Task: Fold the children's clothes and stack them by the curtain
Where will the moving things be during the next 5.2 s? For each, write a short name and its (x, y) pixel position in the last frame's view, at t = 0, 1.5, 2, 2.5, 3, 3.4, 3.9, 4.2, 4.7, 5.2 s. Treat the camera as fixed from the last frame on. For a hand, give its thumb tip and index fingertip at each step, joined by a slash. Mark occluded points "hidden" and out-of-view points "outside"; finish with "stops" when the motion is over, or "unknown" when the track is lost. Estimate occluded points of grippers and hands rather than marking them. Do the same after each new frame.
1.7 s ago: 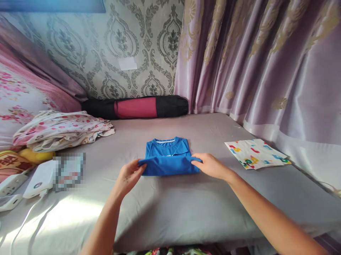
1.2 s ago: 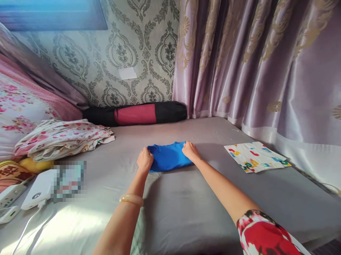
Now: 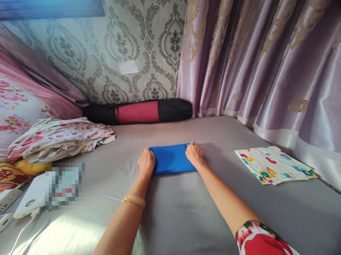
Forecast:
left hand: (151, 152)/(148, 153) (170, 160)/(161, 152) (165, 153)/(161, 150) (164, 154)/(158, 148) (162, 155)/(156, 149) (166, 154)/(160, 148) (157, 148)/(158, 148) (134, 151)/(138, 150) (132, 155)/(134, 152) (132, 154)/(133, 151)
right hand: (190, 145)/(191, 146) (174, 156)/(181, 147) (179, 149)/(182, 144) (178, 151)/(183, 145) (179, 152)/(184, 145) (175, 151)/(178, 143) (174, 152)/(178, 145) (163, 154)/(168, 146) (156, 153)/(161, 146) (152, 154)/(156, 146)

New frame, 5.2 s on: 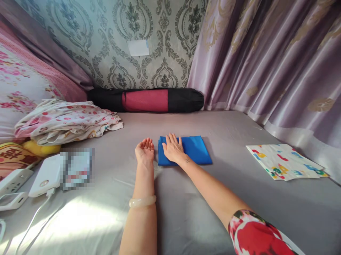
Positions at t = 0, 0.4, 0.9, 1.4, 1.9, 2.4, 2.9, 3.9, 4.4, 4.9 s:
blue child's T-shirt: (184, 150) (184, 150) (184, 150) (184, 150) (184, 150) (184, 150) (184, 150) (180, 154) (183, 154) (189, 124)
left hand: (144, 143)/(145, 140) (143, 143)/(145, 140) (140, 142)/(142, 140) (143, 140)/(145, 138) (149, 139)/(152, 138) (165, 138)/(165, 139) (169, 143)/(169, 140) (172, 132)/(168, 130) (171, 138)/(171, 133) (172, 119)/(174, 115)
right hand: (164, 144)/(167, 136) (159, 146)/(161, 138) (154, 154)/(157, 144) (158, 149)/(160, 140) (168, 144)/(171, 138) (178, 144)/(179, 136) (186, 141)/(187, 134) (197, 142)/(191, 138) (197, 140)/(193, 139) (208, 124)/(202, 121)

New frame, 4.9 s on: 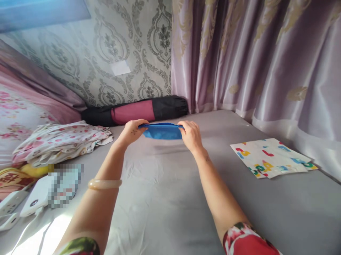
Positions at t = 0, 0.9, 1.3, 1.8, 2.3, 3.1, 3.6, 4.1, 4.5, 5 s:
blue child's T-shirt: (163, 131) (167, 149) stops
left hand: (146, 129)/(147, 125) (158, 148)/(160, 145) (165, 146)/(164, 140) (166, 146)/(163, 140) (167, 146)/(162, 139) (156, 146)/(153, 143) (156, 153)/(150, 146) (155, 153)/(149, 146) (155, 153)/(149, 146) (151, 151)/(148, 146)
right hand: (181, 128)/(176, 126) (176, 142)/(172, 140) (167, 146)/(165, 140) (169, 144)/(168, 138) (170, 145)/(170, 139) (175, 143)/(178, 137) (169, 146)/(173, 139) (172, 143)/(177, 136) (163, 144)/(168, 138) (158, 143)/(162, 137)

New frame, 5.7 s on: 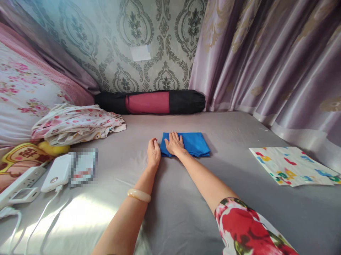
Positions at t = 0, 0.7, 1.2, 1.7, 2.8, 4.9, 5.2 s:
blue child's T-shirt: (184, 145) (184, 145) (184, 145) (184, 145) (184, 145) (209, 139) (240, 145)
left hand: (155, 141)/(157, 138) (153, 139)/(158, 139) (164, 142)/(164, 137) (174, 149)/(173, 142) (174, 149)/(172, 142) (193, 132)/(187, 131) (221, 137)/(216, 136)
right hand: (166, 138)/(171, 132) (159, 140)/(163, 134) (169, 136)/(170, 131) (176, 141)/(177, 134) (191, 141)/(195, 135) (228, 128)/(231, 129) (264, 134)/(266, 134)

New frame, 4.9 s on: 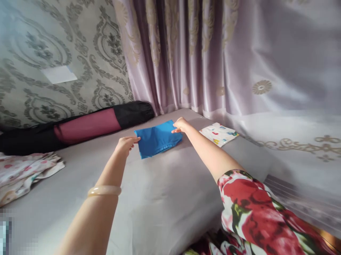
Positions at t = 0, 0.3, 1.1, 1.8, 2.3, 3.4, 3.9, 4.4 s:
blue child's T-shirt: (158, 139) (180, 134) (218, 132) (214, 133) (211, 134) stops
left hand: (142, 138)/(138, 139) (165, 134)/(162, 135) (206, 133)/(202, 134) (200, 138)/(201, 139) (207, 140)/(199, 134) (143, 161)/(144, 158) (98, 173)/(99, 171) (81, 172)/(84, 175)
right hand: (171, 124)/(175, 124) (193, 120)/(195, 120) (229, 121)/(232, 123) (226, 121)/(225, 122) (223, 125)/(224, 123) (200, 135)/(198, 131) unknown

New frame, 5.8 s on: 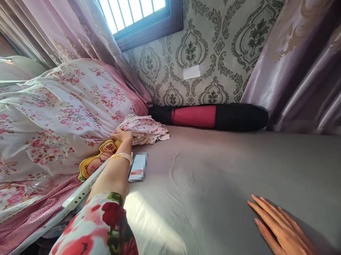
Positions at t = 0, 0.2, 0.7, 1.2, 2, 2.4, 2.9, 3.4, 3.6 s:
white child's top with pink print: (143, 127) (144, 127) (158, 125) (180, 141) (201, 154) (201, 157) (232, 165) (229, 171) (226, 169)
left hand: (131, 133)/(126, 129) (136, 126)/(131, 126) (154, 127)/(150, 129) (181, 150)/(181, 142) (219, 166)/(215, 164) (222, 163)/(216, 154) (230, 160)/(230, 153) (235, 171)/(231, 156) (232, 169)/(229, 158)
right hand: (255, 224)/(248, 203) (255, 224)/(248, 203) (256, 222)/(247, 202) (259, 222)/(248, 204) (223, 166)/(220, 154) (236, 164)/(231, 160) (296, 159)/(275, 147) (270, 164)/(263, 161) (264, 174)/(273, 183)

